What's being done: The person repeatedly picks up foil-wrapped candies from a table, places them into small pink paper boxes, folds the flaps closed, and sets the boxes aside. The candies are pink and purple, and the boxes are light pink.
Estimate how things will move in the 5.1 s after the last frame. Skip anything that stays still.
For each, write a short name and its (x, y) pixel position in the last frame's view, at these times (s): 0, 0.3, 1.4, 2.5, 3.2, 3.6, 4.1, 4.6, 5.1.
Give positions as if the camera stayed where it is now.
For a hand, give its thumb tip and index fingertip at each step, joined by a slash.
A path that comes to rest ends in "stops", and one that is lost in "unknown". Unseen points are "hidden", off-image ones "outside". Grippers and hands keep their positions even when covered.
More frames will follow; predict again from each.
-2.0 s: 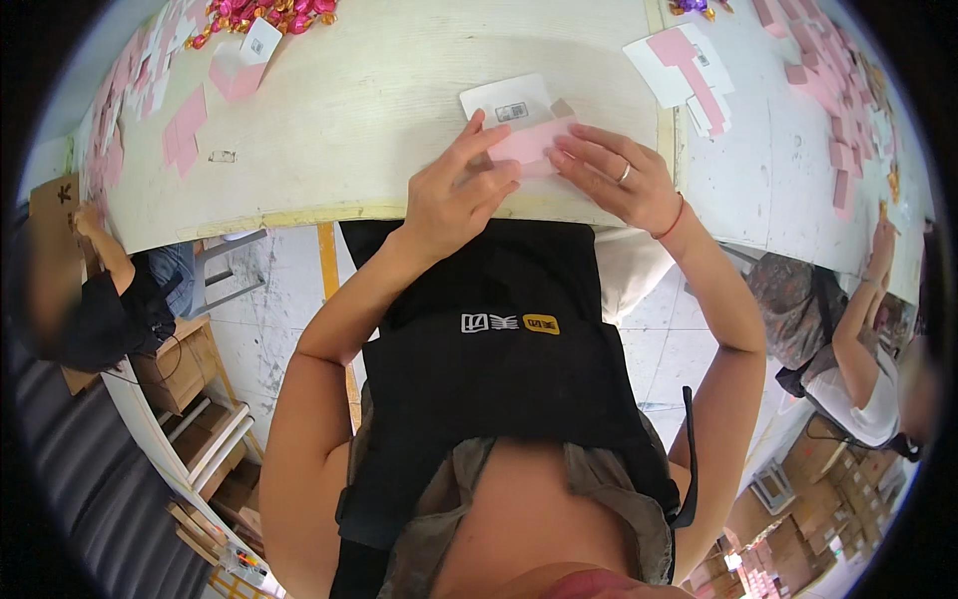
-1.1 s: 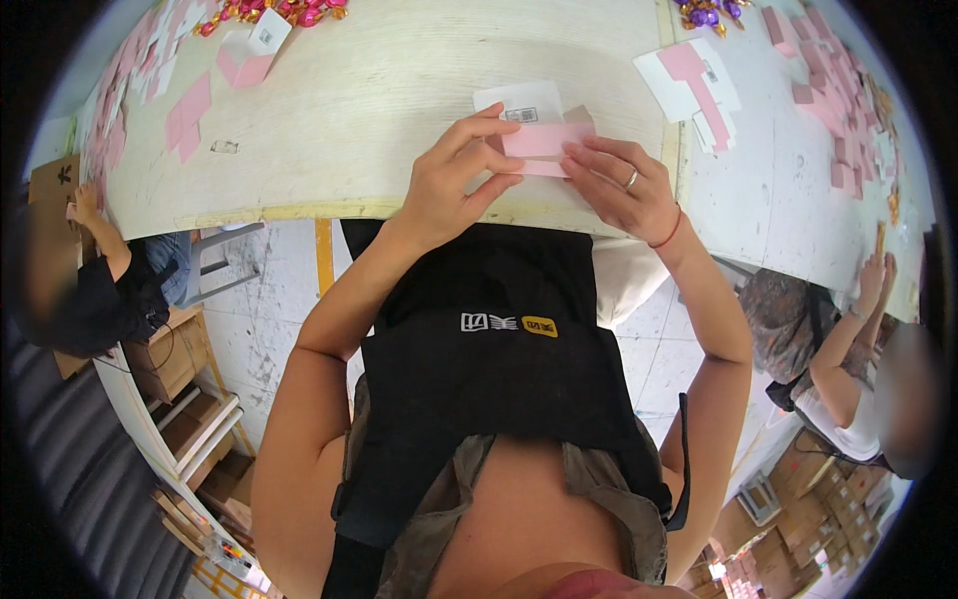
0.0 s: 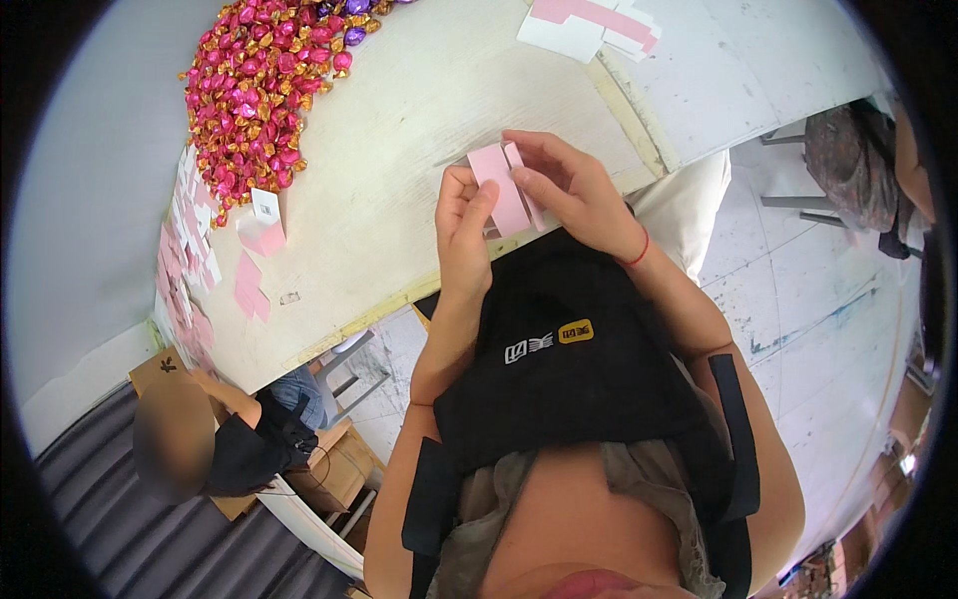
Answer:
light pink paper box: (503, 189) (506, 199) (534, 195) (456, 167) (439, 239) (442, 184) (480, 172) (463, 172) (436, 150)
left hand: (485, 179)/(485, 180) (487, 188)/(488, 188) (489, 226)/(466, 196) (455, 201)/(397, 156) (447, 254)/(457, 179) (475, 206)/(406, 162) (503, 221)/(475, 169) (472, 214)/(407, 186) (397, 133)/(359, 115)
right hand: (520, 177)/(512, 141) (521, 178)/(504, 141) (555, 216)/(527, 152) (479, 165)/(474, 114) (461, 229)/(444, 218) (492, 182)/(489, 171) (512, 211)/(488, 141) (528, 163)/(506, 170) outside

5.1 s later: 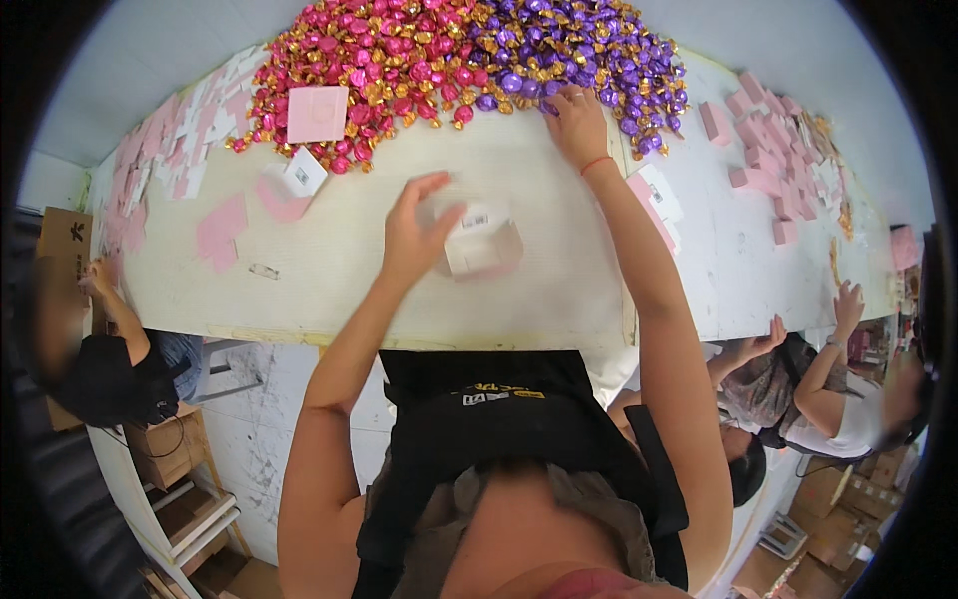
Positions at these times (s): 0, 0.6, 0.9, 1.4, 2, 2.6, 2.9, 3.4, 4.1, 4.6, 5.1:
light pink paper box: (484, 243) (455, 230) (453, 267) (441, 299) (423, 326) (439, 302) (434, 289) (446, 305) hidden hidden hidden
light pink paper box: (290, 187) (290, 187) (290, 187) (290, 187) (290, 187) (290, 187) (290, 187) (290, 187) (331, 251) (413, 239) (429, 250)
pink foil-wrapped candy: (463, 114) (449, 187) (461, 288) (450, 297) hidden hidden hidden hidden hidden hidden hidden
purple foil-wrapped candy: (551, 105) (506, 200) (476, 268) (459, 296) hidden hidden hidden hidden hidden hidden hidden
pink foil-wrapped candy: hidden hidden hidden hidden hidden hidden hidden hidden (463, 83) (438, 242) (442, 240)
left hand: (464, 210)/(444, 173) (456, 190)/(447, 175) (450, 285)/(450, 282) (411, 304)/(415, 274) (406, 314)/(410, 305) (409, 322)/(413, 313) (406, 312)/(411, 309) (422, 313)/(414, 292) (301, 239)/(295, 243) (383, 255)/(383, 217) (413, 266)/(403, 219)
right hand: (550, 114)/(549, 101) (471, 230)/(470, 217) (464, 303)/(473, 290) (481, 309)/(472, 278) (450, 339)/(438, 299) (468, 322)/(446, 308) (467, 316)/(449, 304) (472, 316)/(456, 282) (458, 106)/(463, 95) (434, 247)/(423, 221) (444, 271)/(427, 259)

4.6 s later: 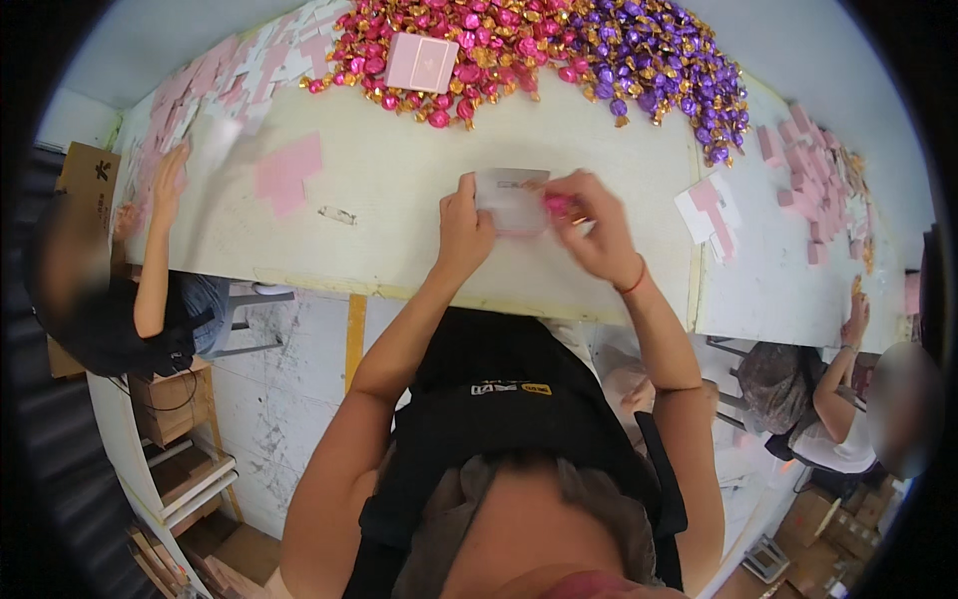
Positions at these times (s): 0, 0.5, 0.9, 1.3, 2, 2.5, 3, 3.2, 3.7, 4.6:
light pink paper box: (512, 202) (531, 215) (543, 213) (552, 210) (563, 222) (556, 227) (564, 228) (565, 229) (567, 229) hidden
light pink paper box: (421, 63) (421, 63) (421, 63) (421, 63) (421, 63) (421, 63) (421, 63) (421, 63) (421, 63) (456, 149)
purple foil-wrapped candy: hidden (525, 232) (533, 223) (543, 224) (549, 230) (550, 241) hidden hidden hidden hidden
left hand: (479, 212)/(486, 175) (512, 228)/(505, 180) (511, 225)/(508, 184) (528, 212)/(535, 190) (530, 220)/(563, 208) (539, 235)/(562, 213) (544, 244)/(544, 240) (543, 248)/(546, 241) (551, 248)/(552, 243) (442, 143)/(441, 132)
right hand: (552, 209)/(545, 183) (544, 237)/(533, 222) (556, 231)/(544, 222) (573, 217)/(569, 199) (583, 233)/(577, 206) (573, 241)/(570, 212) (583, 250)/(578, 236) (586, 258)/(580, 243) (592, 256)/(573, 240) (527, 96)/(533, 84)

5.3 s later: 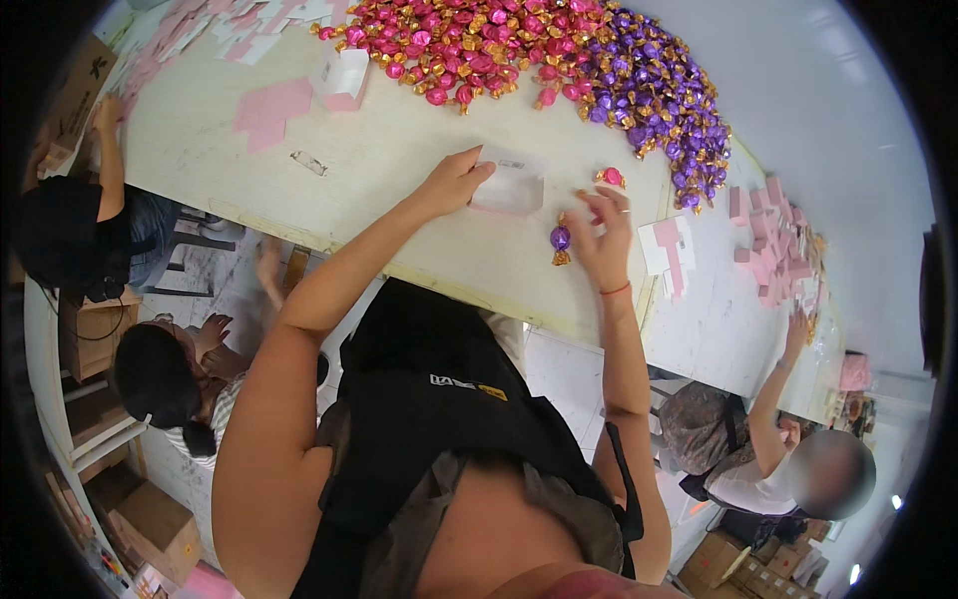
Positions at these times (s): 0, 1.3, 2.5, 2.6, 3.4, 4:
light pink paper box: (507, 183) (510, 217) (513, 231) (514, 233) hidden hidden
light pink paper box: hidden (399, 100) (399, 100) (399, 100) (405, 93) (467, 171)
purple foil-wrapped candy: (560, 238) (510, 227) hidden hidden hidden hidden
pink foil-wrapped candy: (594, 214) (510, 213) hidden hidden hidden hidden
left hand: (494, 169)/(497, 169) (500, 213)/(519, 201) (486, 248)/(497, 245) (485, 250)/(495, 246) (426, 113)/(422, 66) (466, 155)/(469, 150)
right hand: (571, 223)/(576, 208) (532, 226)/(537, 196) (532, 265)/(528, 248) (531, 266)/(527, 248) (621, 178)/(651, 152) (574, 182)/(590, 153)

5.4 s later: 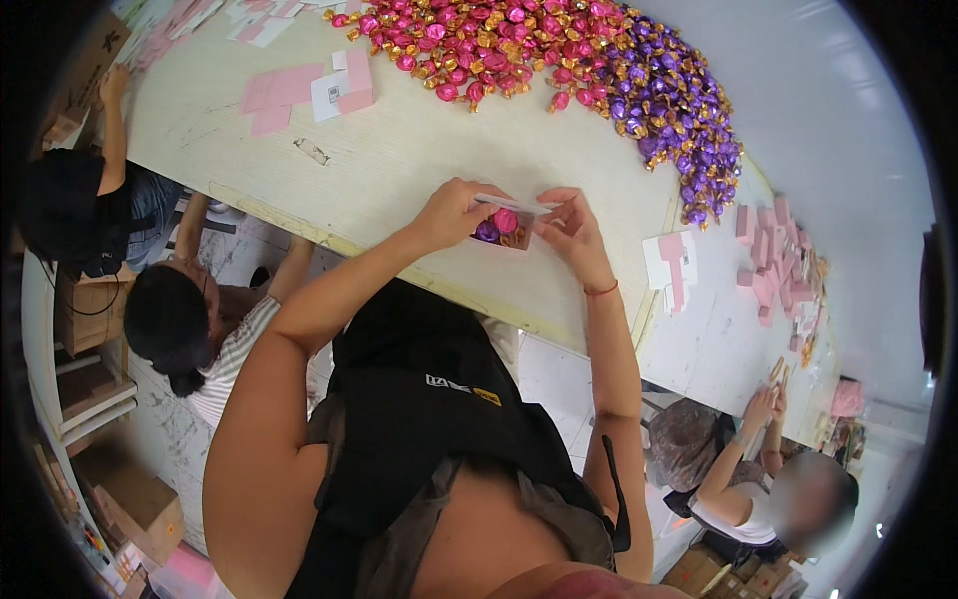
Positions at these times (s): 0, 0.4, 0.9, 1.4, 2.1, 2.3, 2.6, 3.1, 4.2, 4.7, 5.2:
light pink paper box: (343, 87) (343, 87) (343, 87) (343, 87) (343, 87) (343, 87) (343, 87) (345, 70) (490, 182) (504, 205) (512, 224)
light pink paper box: (506, 222) (509, 230) (509, 237) (506, 246) (501, 232) (503, 237) (507, 239) (743, 258) hidden hidden hidden
pink foil-wrapped candy: hidden hidden hidden hidden hidden hidden hidden hidden (577, 197) (483, 214) (491, 226)
purple foil-wrapped candy: hidden hidden hidden hidden hidden hidden hidden hidden (585, 211) (510, 217) (514, 229)
left hand: (496, 210)/(506, 202) (496, 219)/(519, 212) (496, 227)/(517, 219) (494, 242)/(518, 220) (480, 253)/(483, 247) (478, 256)/(481, 250) (478, 258)/(478, 256) (364, 80)/(330, 61) (480, 216)/(469, 137) (476, 214)/(482, 150) (484, 212)/(502, 198)
right hand: (534, 225)/(539, 205) (525, 253)/(515, 225) (517, 259)/(514, 231) (512, 259)/(516, 234) (522, 259)/(519, 247) (525, 262)/(521, 251) (528, 269)/(522, 258) (692, 246)/(718, 242) (546, 191)/(554, 172) (551, 209)/(559, 188) (520, 237)/(522, 206)

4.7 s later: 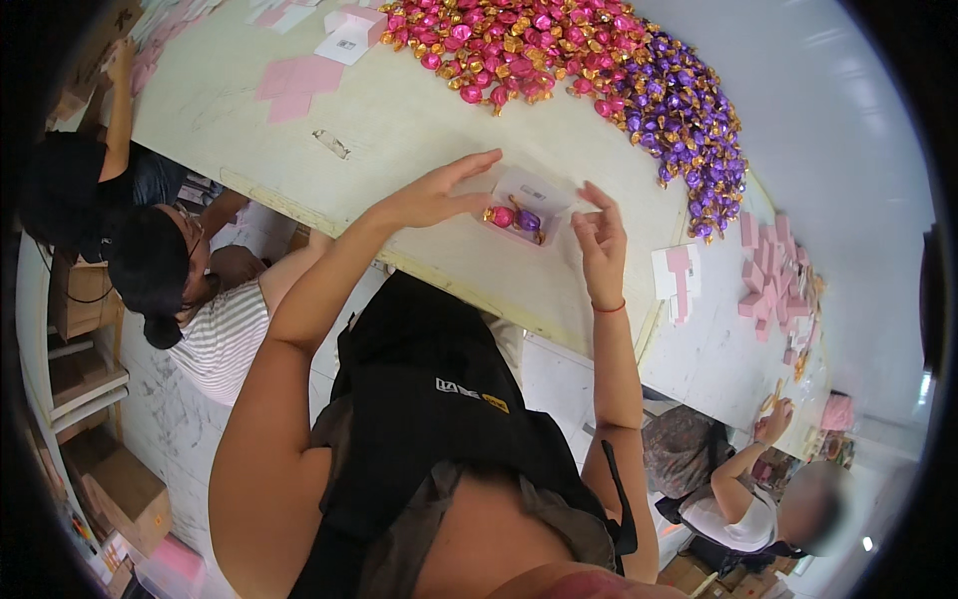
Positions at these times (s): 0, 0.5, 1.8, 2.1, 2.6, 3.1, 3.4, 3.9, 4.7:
light pink paper box: (525, 210) (532, 230) (528, 236) (529, 236) (709, 266) hidden hidden hidden hidden
light pink paper box: hidden hidden hidden hidden hidden hidden (356, 30) (435, 120) (510, 202)
left hand: (496, 217)/(504, 154) (502, 216)/(521, 203) (494, 251)/(499, 246) (493, 248)/(492, 244) (481, 241)/(492, 225) (469, 183)/(479, 173) (348, 64)/(339, 39) (444, 135)/(436, 108) (489, 183)/(500, 177)
right hand: (569, 217)/(577, 196) (537, 242)/(542, 212) (543, 267)/(547, 256) (541, 271)/(547, 265) (675, 278)/(706, 272) (656, 253)/(673, 233) (650, 216)/(670, 206) (544, 106)/(548, 73) (630, 179)/(638, 179)

